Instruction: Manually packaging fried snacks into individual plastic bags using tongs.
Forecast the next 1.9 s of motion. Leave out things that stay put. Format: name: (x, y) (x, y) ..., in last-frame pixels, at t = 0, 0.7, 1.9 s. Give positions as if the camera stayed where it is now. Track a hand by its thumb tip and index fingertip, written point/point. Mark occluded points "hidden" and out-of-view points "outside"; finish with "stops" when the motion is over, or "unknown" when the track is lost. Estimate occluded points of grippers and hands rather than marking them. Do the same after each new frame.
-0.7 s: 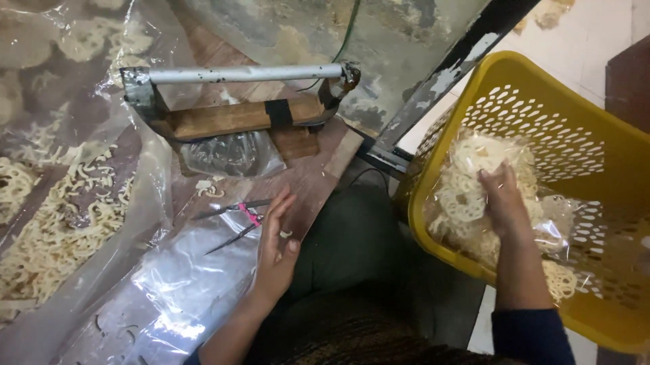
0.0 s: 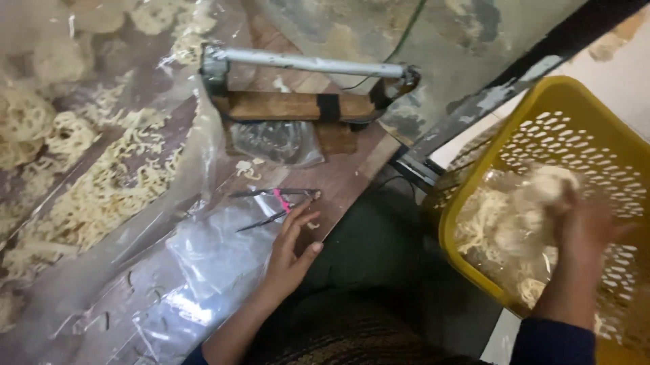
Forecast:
clear bag filled with fried snacks: (533, 208) (483, 228) (483, 228)
metal tongs with pink band: (277, 202) (277, 202) (294, 177)
left hand: (321, 246)/(319, 216) (249, 269)/(231, 235) (210, 223)/(202, 216)
right hand: (558, 182)/(578, 191) (539, 191)/(552, 159) (300, 194)/(306, 164)

